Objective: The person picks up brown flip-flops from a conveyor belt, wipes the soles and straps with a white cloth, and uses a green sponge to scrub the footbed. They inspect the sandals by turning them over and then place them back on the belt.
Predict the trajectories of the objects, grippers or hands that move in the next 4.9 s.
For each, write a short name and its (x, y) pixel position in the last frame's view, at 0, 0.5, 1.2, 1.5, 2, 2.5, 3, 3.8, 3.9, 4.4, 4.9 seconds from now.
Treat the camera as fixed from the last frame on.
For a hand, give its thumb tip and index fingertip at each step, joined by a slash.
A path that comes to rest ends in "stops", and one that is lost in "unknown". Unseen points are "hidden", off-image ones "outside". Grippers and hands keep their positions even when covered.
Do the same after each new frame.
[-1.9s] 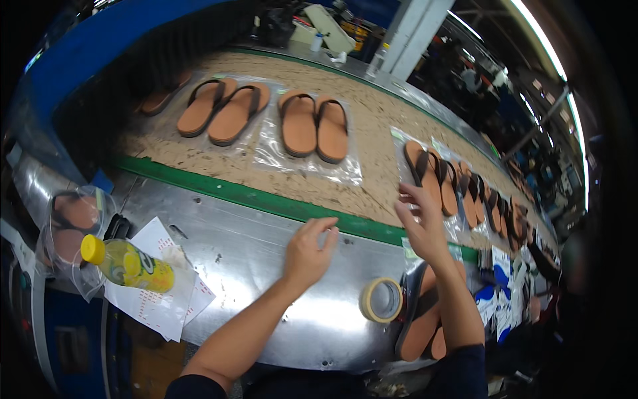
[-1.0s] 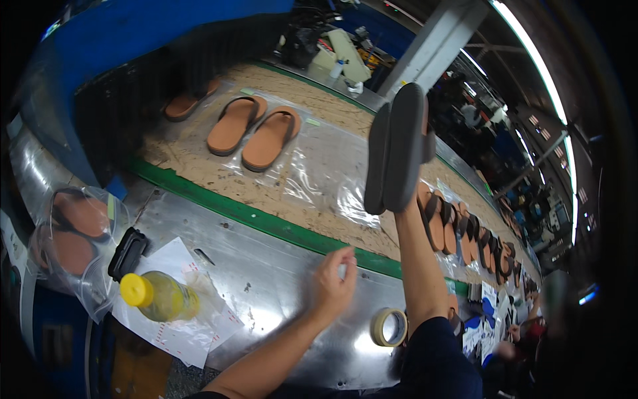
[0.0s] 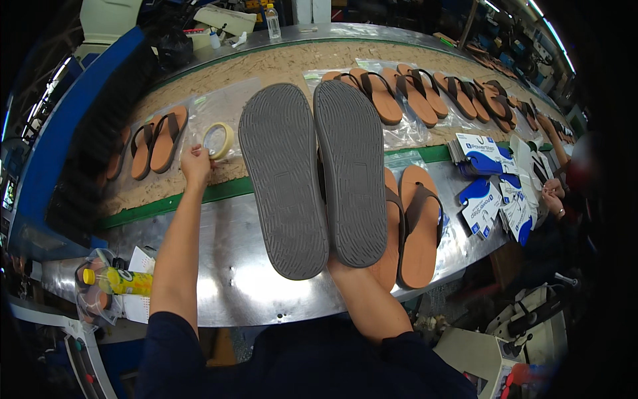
tan flip-flop with brown strap: (352, 174) (306, 189) (236, 280) (251, 211) (284, 156) (165, 233) (202, 203) (203, 209) (200, 208) (216, 202) (193, 206)
tan flip-flop with brown strap: (284, 181) (235, 198) (188, 275) (203, 212) (249, 169) (197, 194) (251, 190) (254, 193) (254, 192) (262, 190) (255, 198)
left hand: (206, 147)/(203, 147) (234, 258)/(226, 225) (231, 340)/(202, 277) (235, 277)/(213, 233) (261, 235)/(238, 197) (172, 237)/(213, 207) (182, 206)/(203, 189) (195, 207)/(202, 189) (194, 207)/(198, 188) (225, 217)/(237, 209) (215, 225)/(234, 206)
right hand: (309, 188)/(303, 174) (284, 213)/(287, 191) (266, 256)/(262, 228) (278, 207)/(262, 198) (317, 195)/(300, 185) (227, 239)/(217, 205) (275, 191)/(281, 173) (275, 191)/(287, 172) (275, 191)/(288, 171) (271, 209)/(264, 207) (253, 225)/(244, 215)

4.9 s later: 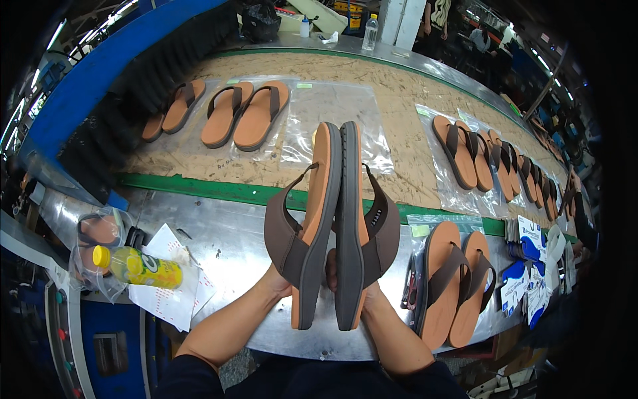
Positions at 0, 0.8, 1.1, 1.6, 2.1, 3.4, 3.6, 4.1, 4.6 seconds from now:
tan flip-flop with brown strap: (311, 225) (283, 207) (293, 195) (282, 226) (272, 208) (255, 222) (249, 204) (254, 194) (233, 170)
tan flip-flop with brown strap: (356, 226) (368, 216) (364, 200) (366, 236) (381, 219) (341, 240) (291, 236) stops
small white cloth: (177, 257) (177, 257) (177, 257) (177, 257) (177, 257) (177, 257) (177, 257) (183, 248) (92, 252)
left hand: (305, 243)/(328, 227) (244, 232)/(276, 207) (291, 266)/(270, 196) (299, 246)/(268, 202) (210, 211)/(246, 189) (210, 206)/(259, 193) (224, 197)/(258, 191) (239, 188)/(257, 176) (225, 191)/(240, 177)
right hand: (348, 257)/(326, 235) (404, 251)/(373, 222) (363, 272)/(385, 209) (352, 244)/(392, 210) (433, 229)/(403, 201) (388, 221)/(347, 210) (376, 224)/(384, 210) (187, 260)/(184, 253) (96, 266)/(93, 255)

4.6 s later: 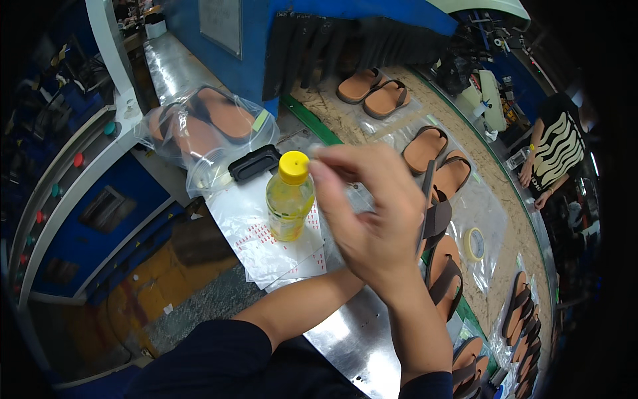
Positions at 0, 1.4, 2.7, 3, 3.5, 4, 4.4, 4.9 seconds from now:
tan flip-flop with brown strap: (431, 204) (417, 222) (411, 218) (409, 217) (418, 224) (416, 218) (413, 213) (397, 217)
yellow plastic bottle: (290, 199) (285, 142) (300, 182) stops
small white cloth: (317, 152) (374, 177) (436, 269) (411, 276) (424, 247) (414, 265) (410, 267) (408, 286)
left hand: (419, 216)/(422, 210) (419, 216)/(411, 203) (405, 203)/(414, 206) (402, 203)/(412, 207) (414, 223)/(422, 213) (410, 214)/(420, 206) (406, 207)/(414, 200) (392, 188)/(403, 207)
right hand: (313, 176)/(327, 161) (387, 164)/(362, 163) (420, 272)/(437, 265) (394, 286)/(407, 277) (421, 254)/(427, 248) (412, 265)/(416, 263) (405, 270)/(412, 268) (401, 292)/(412, 284)

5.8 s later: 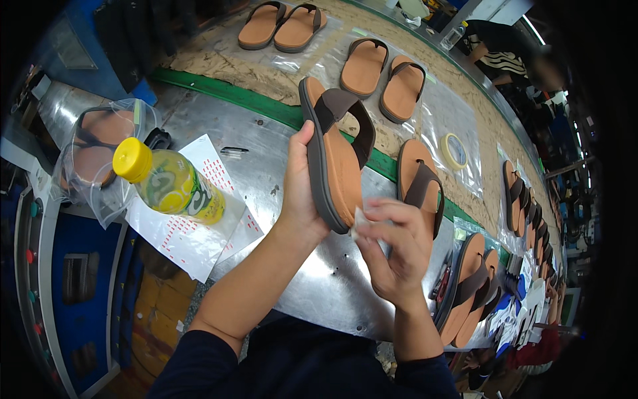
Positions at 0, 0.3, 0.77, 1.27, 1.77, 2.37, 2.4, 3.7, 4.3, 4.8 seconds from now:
tan flip-flop with brown strap: (333, 155) (327, 135) (345, 131) (349, 136) (325, 139) (317, 135) (314, 135) (275, 70) (279, 78) (290, 82)
small white cloth: (359, 221) (344, 162) (360, 217) (378, 198) (335, 219) (334, 222) (335, 223) (356, 156) (348, 148) (358, 168)
left hand: (300, 124)/(342, 127) (307, 128)/(357, 141) (319, 129)/(348, 125) (330, 142)/(364, 149) (311, 137)/(338, 141) (303, 132)/(324, 137) (304, 131)/(325, 138) (284, 130)/(286, 107) (283, 124)/(285, 100) (290, 124)/(292, 104)
right hand: (354, 236)/(361, 226) (354, 167)/(361, 153) (353, 228)/(370, 218) (367, 206)/(385, 193) (335, 223)/(345, 216) (332, 224)/(338, 220) (333, 227)/(340, 223) (356, 173)/(364, 161) (348, 163)/(357, 149) (356, 174)/(362, 160)

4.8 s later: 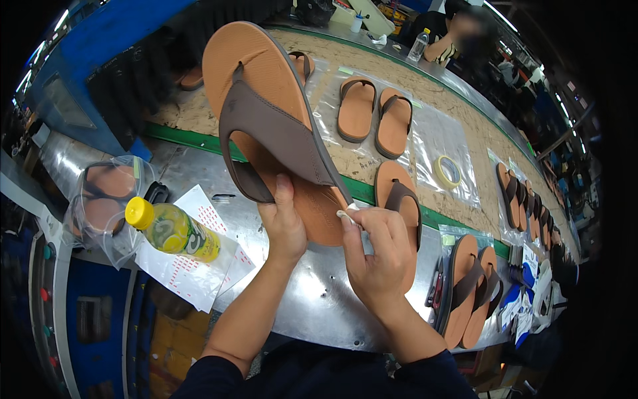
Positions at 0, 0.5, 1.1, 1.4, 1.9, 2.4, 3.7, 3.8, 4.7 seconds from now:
tan flip-flop with brown strap: (278, 135) (277, 136) (273, 143) (327, 158) (360, 187) (360, 186) (355, 180) (354, 180) (364, 184)
small white cloth: (347, 213) (339, 191) (225, 216) stops
left hand: (283, 176)/(283, 154) (282, 174)/(288, 154) (261, 173)/(289, 157) (309, 182)/(338, 178) (347, 205)/(368, 202) (352, 208)/(363, 198) (348, 206)/(354, 193) (347, 204)/(353, 193) (368, 223)/(363, 196)
right hand: (347, 217)/(350, 205) (352, 193)/(355, 185) (323, 186)/(308, 184) (356, 259)/(373, 225) (376, 266)/(388, 250) (376, 263)/(388, 249) (378, 259)/(388, 248) (377, 259)/(388, 247) (373, 261)/(399, 239)

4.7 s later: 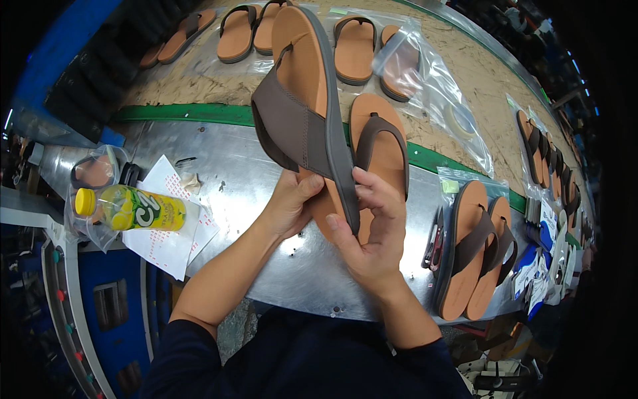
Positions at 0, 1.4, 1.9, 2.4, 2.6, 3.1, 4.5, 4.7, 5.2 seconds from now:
tan flip-flop with brown strap: (309, 125) (296, 85) (276, 97) (287, 99) (275, 93) (277, 103) (234, 99) (235, 102) (226, 103)
yellow plastic bottle: (134, 209) (134, 209) (137, 208) (109, 170) (122, 162) (121, 207) (111, 214) stops
small white cloth: (190, 183) (69, 189) (86, 170) (173, 95) (144, 116) (81, 179) (283, 149) (289, 167) (281, 172)
left hand: (313, 173)/(325, 140) (322, 135)/(300, 109) (305, 127)/(303, 124) (306, 127)/(301, 138) (298, 136)/(304, 127) (293, 119)/(284, 107) (270, 147)/(268, 122) (270, 146)/(264, 123) (263, 154)/(259, 125)
right hand: (331, 220)/(357, 193) (84, 181)/(65, 176) (95, 196)/(94, 171) (154, 96)/(167, 95) (154, 96)/(165, 102) (89, 202)/(84, 179) (285, 171)/(288, 161) (289, 185)/(292, 177) (286, 190)/(286, 180)

